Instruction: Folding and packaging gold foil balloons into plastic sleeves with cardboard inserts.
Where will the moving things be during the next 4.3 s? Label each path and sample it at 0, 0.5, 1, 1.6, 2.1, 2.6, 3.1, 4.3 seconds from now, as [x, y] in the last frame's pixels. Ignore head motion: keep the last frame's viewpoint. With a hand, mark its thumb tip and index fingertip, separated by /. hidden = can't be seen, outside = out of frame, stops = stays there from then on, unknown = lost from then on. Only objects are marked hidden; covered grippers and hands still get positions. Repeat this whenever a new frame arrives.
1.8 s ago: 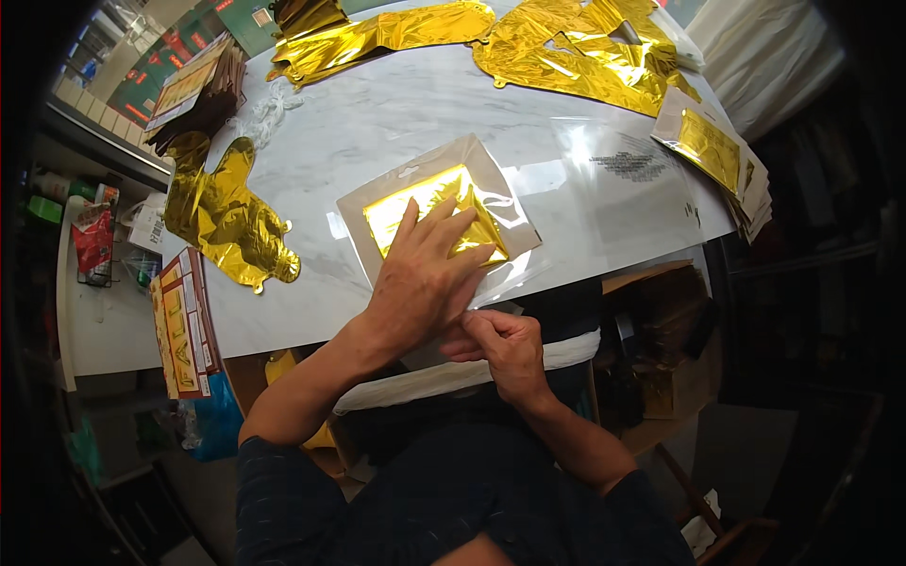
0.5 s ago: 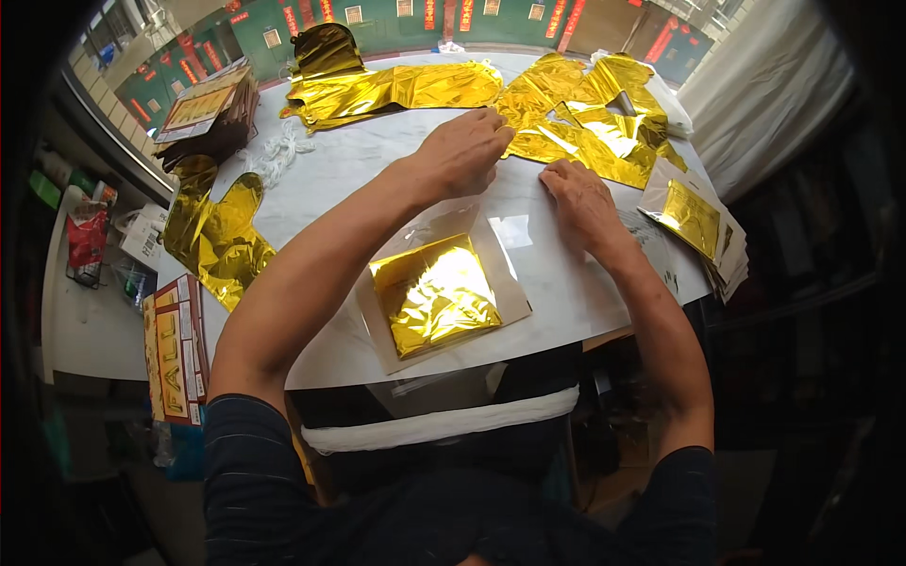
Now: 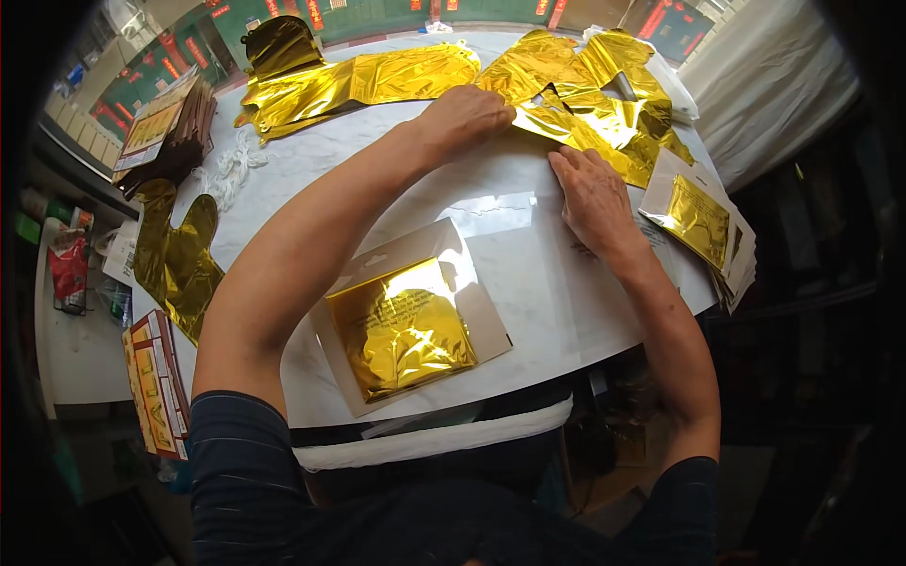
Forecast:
thin clear plastic straw: hidden hidden hidden hidden [547, 231] [510, 363] [506, 361] [493, 332]
gold foil letter A balloon: [587, 102] [594, 94] [561, 104] [575, 142] stops
left hand: [492, 122]/[491, 121] [512, 92]/[516, 87] [437, 102]/[472, 73] [392, 356]/[402, 314] [449, 375]/[460, 327] [447, 370]/[464, 314] [452, 374]/[457, 317] [446, 346]/[484, 329]
right hand: [570, 185]/[560, 168] [567, 158]/[573, 156] [559, 155]/[561, 156] [538, 130]/[540, 134] [570, 255]/[573, 245] [532, 382]/[531, 373] [523, 380]/[525, 369] [500, 350]/[516, 350]

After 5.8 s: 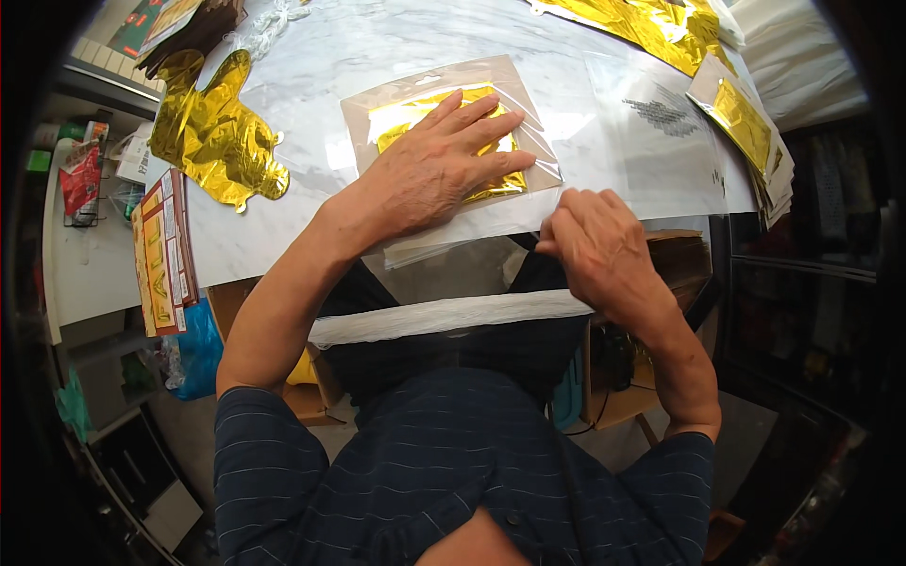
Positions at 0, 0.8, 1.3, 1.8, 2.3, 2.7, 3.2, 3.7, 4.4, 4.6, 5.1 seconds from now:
clear sleeve with cardboard insert and folded gold balloons: [450, 141] [451, 140] [450, 139] [455, 163] [451, 154] [450, 145] [454, 138] [470, 132] [677, 50] [747, 108] [717, 113]
left hand: [493, 175]/[527, 155] [445, 216]/[463, 162] [410, 243]/[426, 220] [398, 241]/[403, 234] [394, 221]/[389, 197] [396, 215]/[393, 164] [493, 268]/[501, 177] unknown
right hand: [541, 248]/[561, 243] [538, 279]/[533, 259] [550, 274]/[561, 258] [549, 221]/[555, 214] [546, 194]/[576, 195] [549, 180]/[586, 175] [566, 130]/[597, 138] [487, 72]/[521, 59] [763, 72]/[754, 67] [794, 118]/[788, 117] [763, 114]/[768, 115]

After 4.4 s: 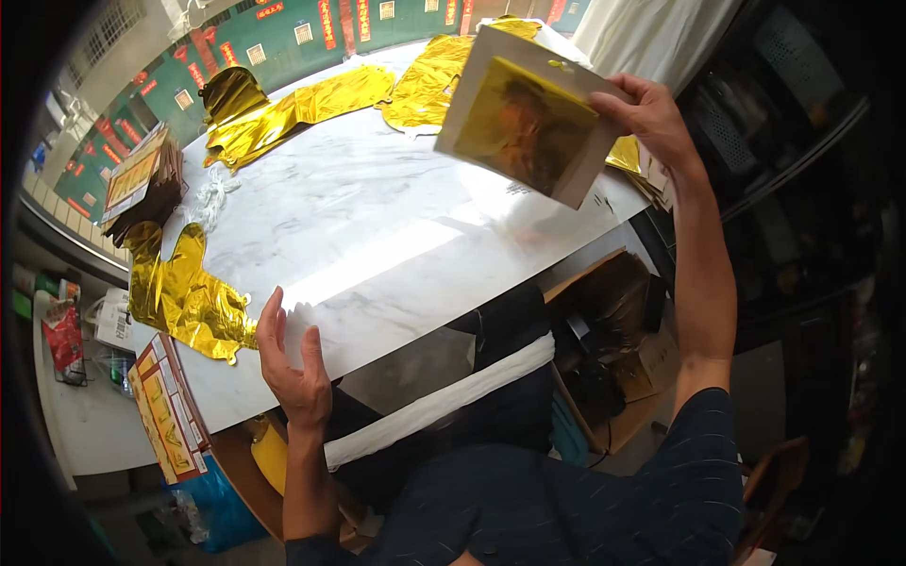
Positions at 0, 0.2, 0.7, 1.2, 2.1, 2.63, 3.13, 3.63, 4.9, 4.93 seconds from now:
clear sleeve with cardboard insert and folded gold balloons: [527, 120] [613, 125] [594, 142] [599, 136] [630, 142] [623, 134] stops
gold foil letter A balloon: [432, 88] [432, 88] [432, 88] [432, 88] [432, 88] [476, 75] [452, 70] [465, 81] outside outside
left hand: [312, 329]/[279, 294] [321, 323]/[294, 286] [542, 148]/[513, 146] [572, 138]/[548, 132] [557, 199]/[561, 191] [415, 263]/[421, 244] [400, 121]/[389, 96] [443, 120]/[420, 132] [333, 20]/[369, 45] [309, 31]/[359, 54]
right hand: [594, 99]/[590, 97] [653, 107]/[650, 109] [633, 119]/[639, 116] [642, 141]/[647, 161] [628, 168]/[636, 154] [457, 128]/[458, 129] [453, 113]/[463, 109] [473, 66]/[483, 78] outside outside

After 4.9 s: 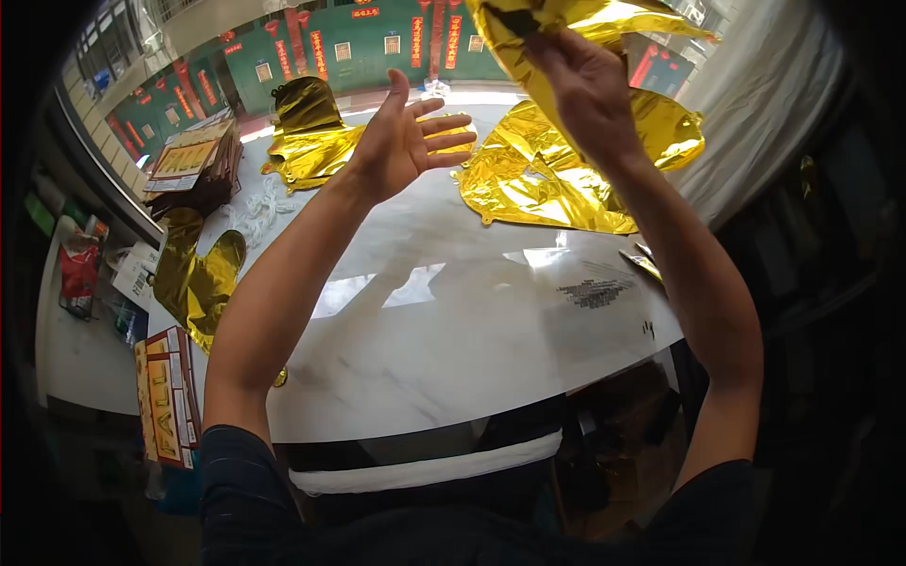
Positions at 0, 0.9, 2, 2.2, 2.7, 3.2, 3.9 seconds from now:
gold foil letter A balloon: [580, 50] [425, 298] stops
gold foil letter L balloon: [319, 147] [319, 147] [363, 144] [359, 146] [361, 149] [356, 149] [352, 150]
left hand: [400, 71]/[444, 106] [338, 275]/[309, 206] [358, 184]/[355, 156] [409, 176]/[411, 150] [428, 158]/[416, 161] [450, 150]/[440, 146] [437, 144]/[434, 143]
right hand: [551, 31]/[535, 25] [485, 377]/[459, 360] [421, 175]/[416, 149] [461, 170]/[450, 154] [465, 159]/[460, 152] [460, 150]/[462, 140] [459, 155]/[460, 145]

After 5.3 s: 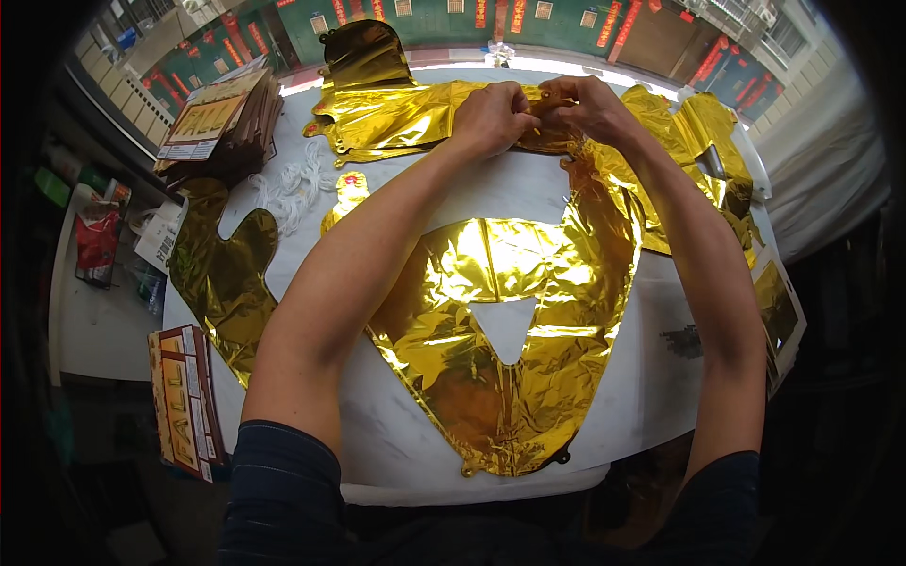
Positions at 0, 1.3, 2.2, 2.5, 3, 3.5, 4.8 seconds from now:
gold foil letter L balloon: [425, 113] outside [496, 243] [502, 261] [510, 299] [507, 301] [518, 319]
left hand: [537, 124]/[516, 112] [546, 120]/[527, 95] [394, 72]/[475, 113] [492, 121]/[492, 124] [489, 154]/[496, 130] [489, 158]/[486, 141] [529, 278]/[538, 218]

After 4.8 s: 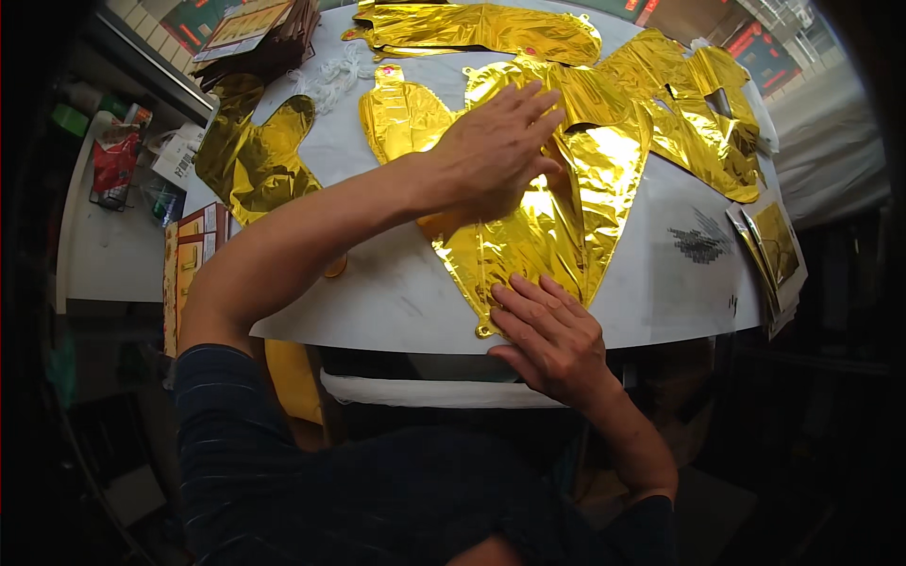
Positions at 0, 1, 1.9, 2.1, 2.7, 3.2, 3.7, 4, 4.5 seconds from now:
left hand: [546, 161]/[556, 110] [548, 228]/[551, 155] [547, 228]/[550, 156] [547, 228]/[548, 156] [547, 225]/[551, 158] [550, 223]/[551, 154] [555, 223]/[548, 157] [542, 203]/[542, 136] [499, 268]/[513, 198]
right hand: [496, 350]/[499, 315] [609, 100]/[606, 122] [600, 90]/[601, 99] [619, 98]/[615, 103] [560, 70]/[583, 57] [579, 59]/[597, 61] [628, 82]/[640, 63] [616, 200]/[616, 172] [537, 287]/[536, 247]

